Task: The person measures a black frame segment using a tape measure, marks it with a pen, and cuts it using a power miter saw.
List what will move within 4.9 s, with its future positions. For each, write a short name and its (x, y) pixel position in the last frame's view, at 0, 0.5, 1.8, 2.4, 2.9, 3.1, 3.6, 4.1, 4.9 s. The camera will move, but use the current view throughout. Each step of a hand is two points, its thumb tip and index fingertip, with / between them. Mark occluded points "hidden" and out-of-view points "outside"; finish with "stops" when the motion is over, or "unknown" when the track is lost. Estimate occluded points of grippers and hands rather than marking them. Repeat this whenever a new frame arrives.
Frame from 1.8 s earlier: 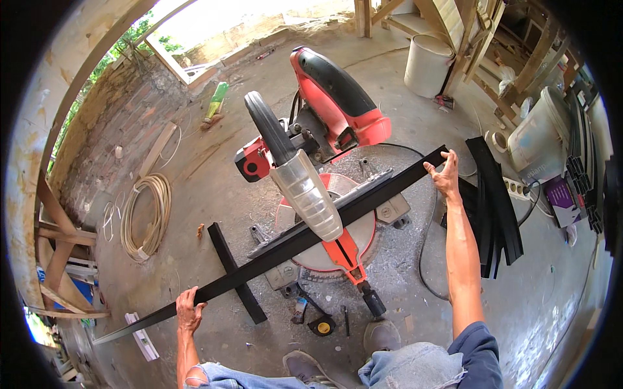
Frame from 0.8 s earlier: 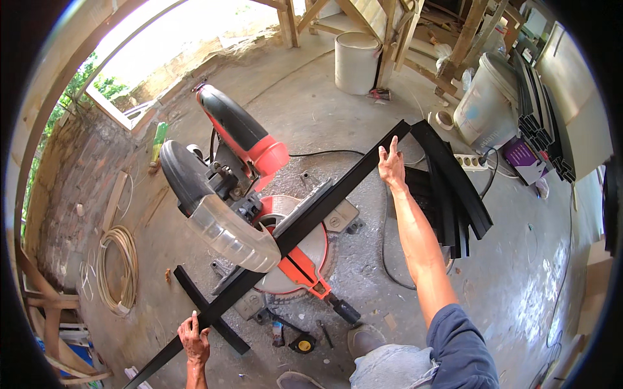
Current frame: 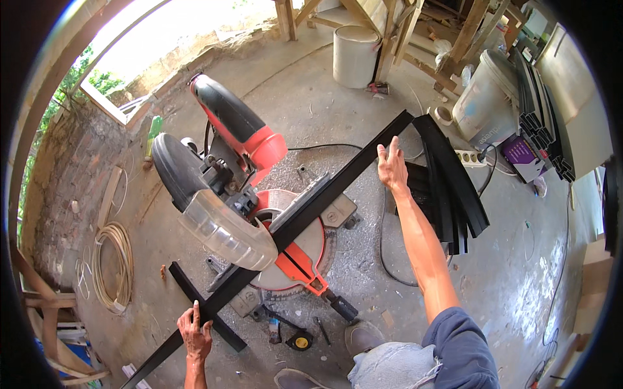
long black frame segment: (251, 269) (280, 241) stops
black and yellow tape measure: (301, 341) (297, 341) (237, 311) (241, 296) (237, 295) (235, 292) (233, 294) (229, 300) hidden
dark pen: (323, 332) (323, 332) (323, 332) (323, 332) (323, 332) (323, 332) (320, 329) (344, 279) (335, 186)
left hand: (209, 325)/(195, 302) (191, 323)/(177, 300) (242, 305)/(240, 300) (247, 294)/(246, 291) (243, 292)/(242, 289) (244, 288)/(242, 286) (243, 290)/(240, 287) (240, 291)/(237, 288) (239, 296)/(236, 294)
right hand: (381, 146)/(398, 138) (311, 350)/(299, 339) (395, 151)/(392, 157) (386, 146)/(383, 155) (386, 145)/(383, 154) (390, 150)/(385, 157) (326, 341)/(328, 336) (334, 297)/(336, 295) (325, 197)/(323, 201)

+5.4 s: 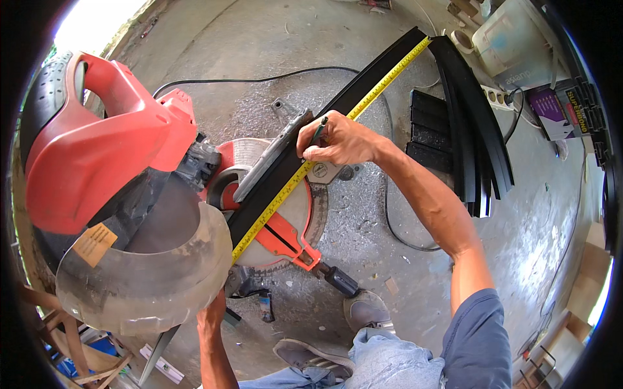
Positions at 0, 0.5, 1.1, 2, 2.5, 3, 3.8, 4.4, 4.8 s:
dark pen: (316, 135) (316, 137) (314, 137) (311, 139) (311, 139) (309, 139) (406, 112) (357, 113) (374, 126)
right hand: (307, 156)/(306, 156) (307, 158)/(307, 158) (305, 160)/(305, 159) (302, 162)/(305, 160) (302, 163)/(305, 160) (301, 164)/(304, 160) (387, 110)/(380, 107) (333, 121)/(345, 132) (346, 130)/(350, 145)

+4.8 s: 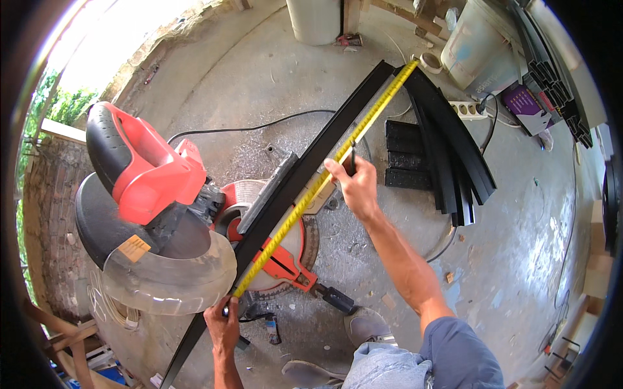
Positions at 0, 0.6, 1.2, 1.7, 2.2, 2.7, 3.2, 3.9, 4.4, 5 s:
long black frame segment: (243, 255) (243, 255) (231, 276) (223, 283) (235, 271) (236, 266) (235, 268) (238, 263) stops
black and yellow tape measure: (226, 308) (296, 339) stops
dark pen: (352, 159) (322, 313) (371, 105) (366, 106) (341, 137) (337, 141) (335, 143) (335, 142) (322, 331) (325, 319)
red and black miter saw: (177, 216) (177, 216) (177, 216) (177, 216) (177, 216) (177, 216) (177, 216) (177, 216) (177, 216) (174, 194)
left hand: (235, 301)/(233, 298) (305, 332)/(302, 330) (224, 325)/(194, 305) (204, 344)/(191, 327) (193, 357)/(180, 339) (195, 354)/(182, 335) (195, 355)/(183, 336) (247, 273)/(238, 259) (246, 273)/(237, 261) (247, 269)/(237, 256)
right hand: (328, 165)/(333, 178) (314, 322)/(324, 325) (355, 106)/(359, 120) (345, 109)/(358, 121) (317, 148)/(330, 150) (316, 152)/(328, 154) (312, 153)/(325, 155) (311, 153)/(330, 157) (330, 332)/(327, 326) (103, 153)/(135, 117)

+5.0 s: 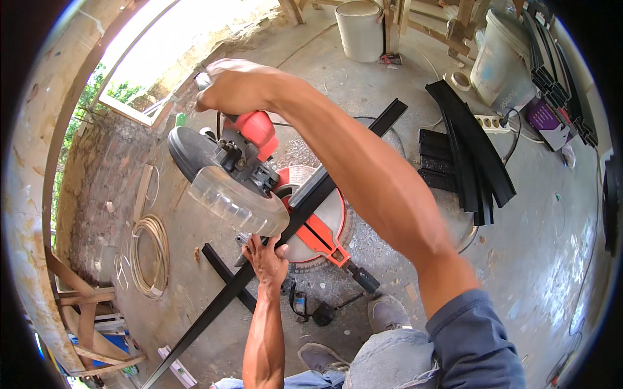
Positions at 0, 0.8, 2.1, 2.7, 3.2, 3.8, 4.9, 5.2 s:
long black frame segment: (279, 237) (231, 293) (228, 296) (229, 293) (230, 289) (245, 273) (265, 259) (262, 262)
red and black miter saw: (237, 165) (288, 211) (290, 211) (291, 211) (295, 212) (272, 204) stops
left hand: (284, 248)/(277, 235) (268, 261)/(259, 246) (266, 257)/(259, 245) (267, 256)/(261, 246) (267, 255)/(262, 246) (274, 252)/(270, 243) (297, 241)/(289, 232) (297, 241)/(289, 232)
right hand: (201, 109)/(226, 93) (332, 235)/(323, 187) (330, 233)/(319, 189) (330, 232)/(320, 188) (330, 233)/(323, 179) (317, 208)/(325, 181) (303, 136)/(319, 179) (303, 138)/(316, 178)

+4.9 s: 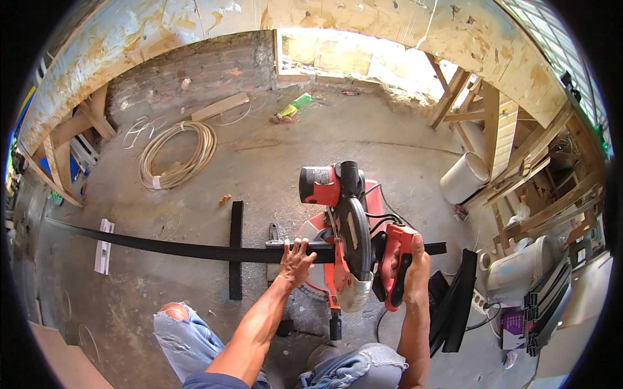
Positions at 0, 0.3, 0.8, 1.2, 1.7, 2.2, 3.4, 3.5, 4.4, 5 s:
long black frame segment: (277, 256) (274, 256) (274, 256) (269, 255) (265, 255) stops
red and black miter saw: (352, 238) (353, 238) (351, 237) (359, 241) (360, 240) (362, 239) stops
left hand: (311, 266)/(313, 256) (311, 266)/(312, 256) (309, 266)/(311, 255) (306, 266)/(308, 254) (301, 265)/(305, 253) (300, 266)/(305, 252) stops
right hand: (421, 235)/(396, 256) (419, 235)/(394, 254) (419, 237)/(392, 253) (413, 233)/(389, 251) (409, 232)/(386, 252) (411, 232)/(385, 251) (409, 232)/(384, 250) (409, 232)/(384, 251) (406, 233)/(383, 253) (403, 232)/(382, 251)

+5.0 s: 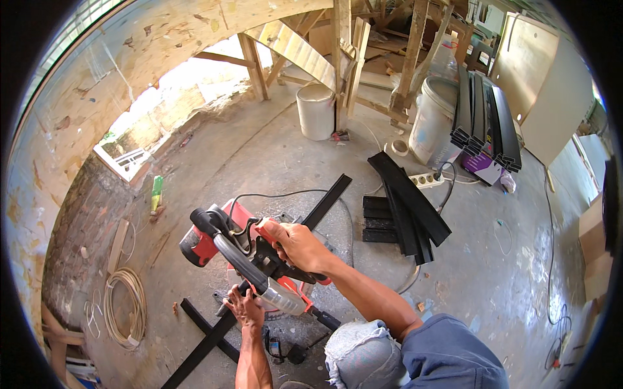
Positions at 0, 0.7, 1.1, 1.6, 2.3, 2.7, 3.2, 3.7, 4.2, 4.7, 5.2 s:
right hand: (267, 223)/(277, 247) (267, 223)/(275, 247) (269, 224)/(276, 249) (270, 226)/(275, 247) (273, 230)/(277, 250) (276, 234)/(281, 253) (279, 236)/(285, 255) stops

